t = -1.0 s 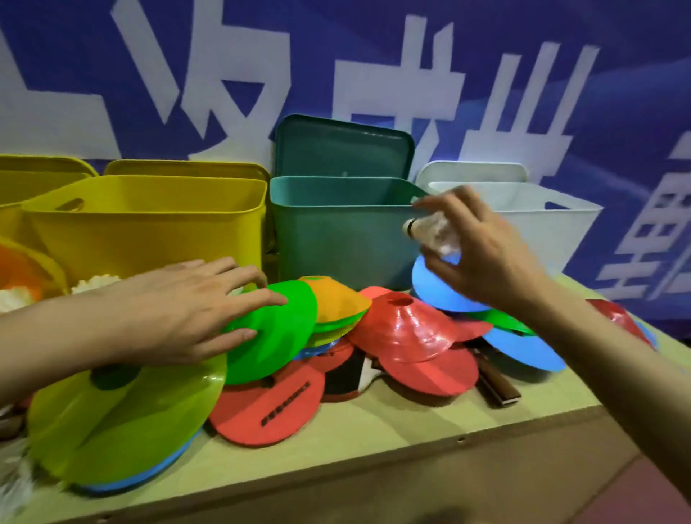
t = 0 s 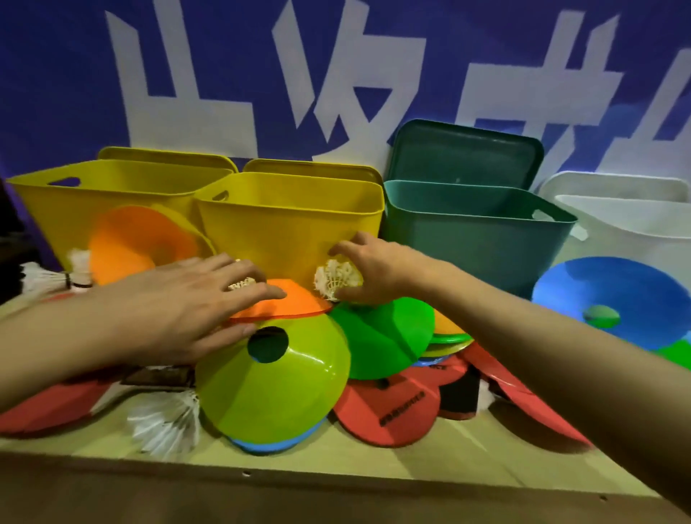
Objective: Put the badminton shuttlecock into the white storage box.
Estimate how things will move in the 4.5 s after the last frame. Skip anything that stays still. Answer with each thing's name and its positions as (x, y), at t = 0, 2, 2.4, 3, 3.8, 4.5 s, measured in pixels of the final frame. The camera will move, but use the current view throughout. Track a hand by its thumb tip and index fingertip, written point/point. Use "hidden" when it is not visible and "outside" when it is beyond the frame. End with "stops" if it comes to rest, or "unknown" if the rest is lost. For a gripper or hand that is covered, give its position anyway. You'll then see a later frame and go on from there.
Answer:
white shuttlecock: (242, 285) (242, 285) (242, 285) (319, 262) (434, 227) hidden
left hand: (260, 324)/(286, 289) (303, 334)/(327, 289) (144, 359)/(187, 304) (125, 367)/(167, 322) (310, 326)/(341, 290) (413, 310)/(434, 280)
right hand: (335, 294)/(330, 248) (478, 238)/(475, 206) (257, 275)/(255, 242) (224, 288)/(233, 258) (414, 237)/(420, 199) (598, 221)/(610, 188)

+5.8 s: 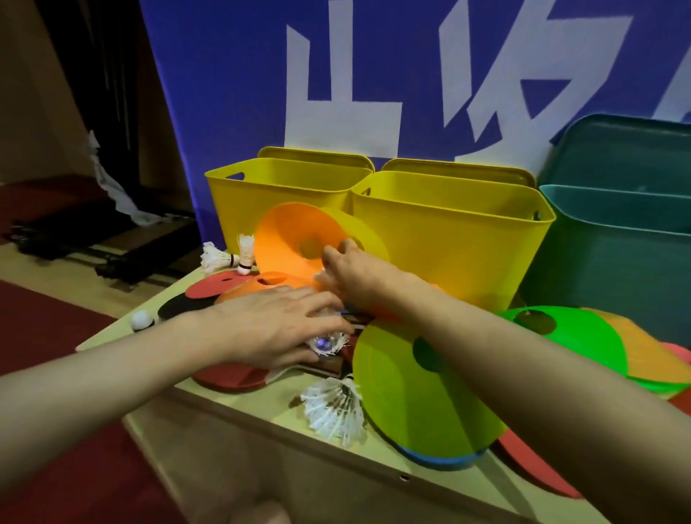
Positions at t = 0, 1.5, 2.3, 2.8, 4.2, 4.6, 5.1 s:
white shuttlecock: (334, 407) (334, 407) (334, 407) (325, 421) outside outside hidden
white shuttlecock: (141, 322) (141, 322) (141, 322) (149, 347) outside outside hidden
left hand: (325, 358)/(355, 323) outside (275, 307)/(300, 258) (129, 373)/(187, 309) (624, 286)/(677, 276) outside outside
right hand: (315, 280)/(331, 269) outside (343, 432)/(311, 359) (336, 448)/(282, 401) outside outside outside

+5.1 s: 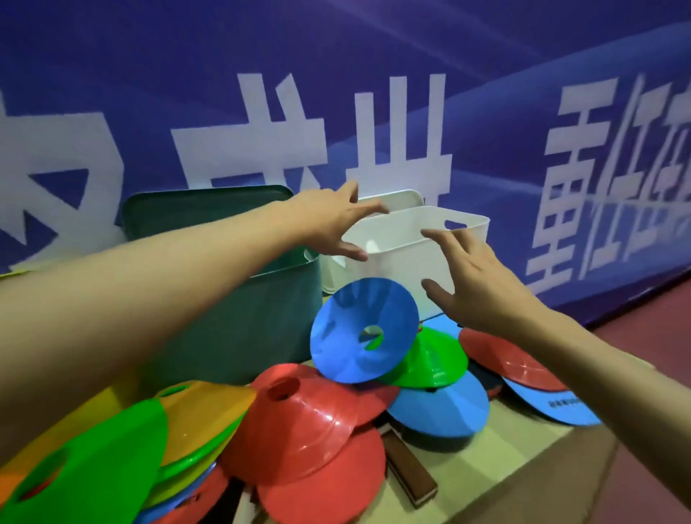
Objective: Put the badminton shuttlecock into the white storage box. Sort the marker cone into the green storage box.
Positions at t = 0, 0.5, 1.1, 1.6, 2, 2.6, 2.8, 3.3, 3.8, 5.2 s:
white shuttlecock: outside outside outside outside outside outside (27, 274) (345, 184) hidden hidden
white shuttlecock: outside outside outside outside outside outside (224, 255) hidden hidden hidden
left hand: (364, 258)/(384, 209) outside unknown
right hand: (423, 282)/(426, 231) outside outside outside outside outside (237, 272)/(201, 223) (400, 236)/(392, 206) (438, 301)/(424, 295) outside

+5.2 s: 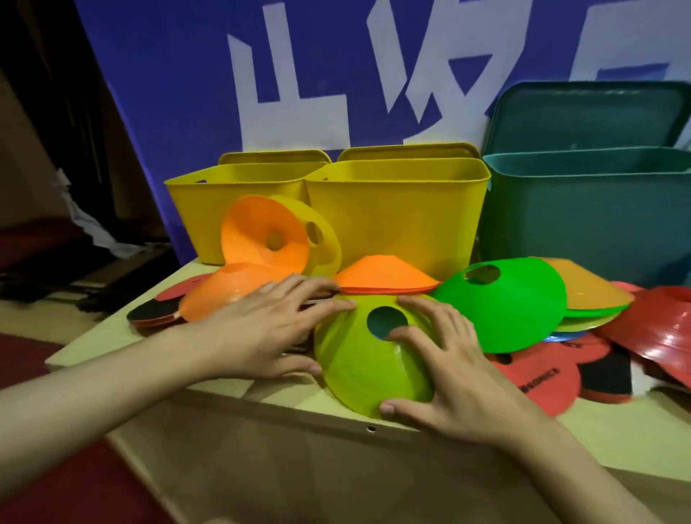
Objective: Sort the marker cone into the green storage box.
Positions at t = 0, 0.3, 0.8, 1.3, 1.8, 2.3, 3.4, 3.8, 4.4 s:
yellow-green marker cone: (373, 354) (371, 350) (385, 367) (405, 405) (432, 234) hidden hidden hidden hidden
orange marker cone: (229, 290) (261, 294) (359, 310) (397, 361) (403, 229) (509, 155) (585, 140) (590, 134) hidden
green marker cone: (503, 301) (503, 301) (503, 301) (503, 301) (499, 299) (529, 273) (521, 297) (533, 281) outside
stack of orange, green and yellow cones: (588, 292) (588, 292) (588, 292) (588, 292) (588, 292) (588, 292) (508, 315) (528, 300) (668, 119)
left hand: (327, 369)/(355, 297) (259, 334)/(262, 265) (355, 360)/(350, 270) (372, 420)/(412, 324) (367, 284)/(407, 179) (456, 226)/(504, 124) (556, 182)/(583, 124) (558, 178)/(587, 119) (544, 144)/(556, 112)
right hand: (380, 404)/(389, 340) (384, 393)/(394, 343) (412, 353)/(426, 284) (462, 315)/(437, 298) (460, 331)/(464, 283) (556, 319)/(530, 245) (564, 331)/(519, 259) (575, 310)/(533, 237) outside

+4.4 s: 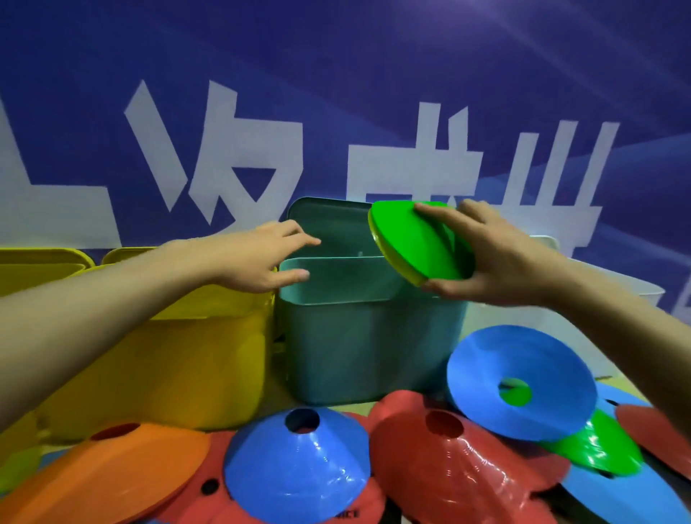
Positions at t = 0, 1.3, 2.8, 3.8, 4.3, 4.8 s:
blue marker cone: (299, 462) (292, 420) hidden hidden hidden hidden
orange marker cone: (108, 472) (124, 449) hidden hidden hidden hidden
red marker cone: (448, 465) (448, 465) (458, 430) hidden hidden hidden
left hand: (311, 273)/(323, 238) outside/(160, 394) (259, 325)/(283, 284) outside outside outside
right hand: (428, 283)/(423, 202) (314, 493)/(283, 363) (437, 397)/(446, 393) (72, 353)/(106, 343) outside (5, 399)/outside

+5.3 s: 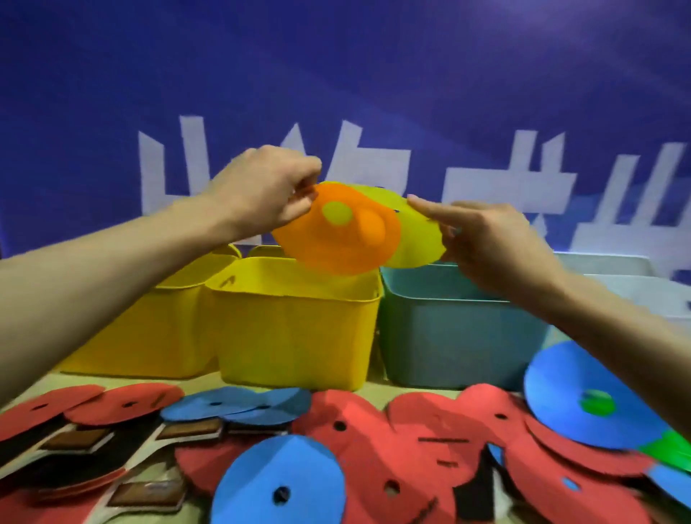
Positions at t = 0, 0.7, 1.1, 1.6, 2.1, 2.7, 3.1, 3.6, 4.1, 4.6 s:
blue marker cone: (592, 395) (592, 395) (592, 395) (620, 390) (616, 361) (652, 359) (654, 363) (513, 216) (425, 296) hidden
green marker cone: (669, 449) (669, 449) (669, 449) (670, 440) outside outside outside (638, 302) (453, 276) hidden
red marker cone: hidden outside outside outside outside outside outside (632, 297) hidden hidden
left hand: (315, 197)/(306, 190) (473, 291)/(452, 280) (643, 452)/(605, 394) (657, 446)/(613, 407) (627, 348)/(603, 341) (657, 339)/(630, 335) (657, 343)/(623, 337) (491, 198)/(478, 213) (401, 295)/(401, 266) (354, 349)/(359, 306)
right hand: (444, 233)/(410, 191) (594, 343)/(576, 325) outside (681, 480)/(649, 398) outside outside outside (652, 358)/(658, 272) (458, 300)/(446, 261) (484, 424)/(464, 362)

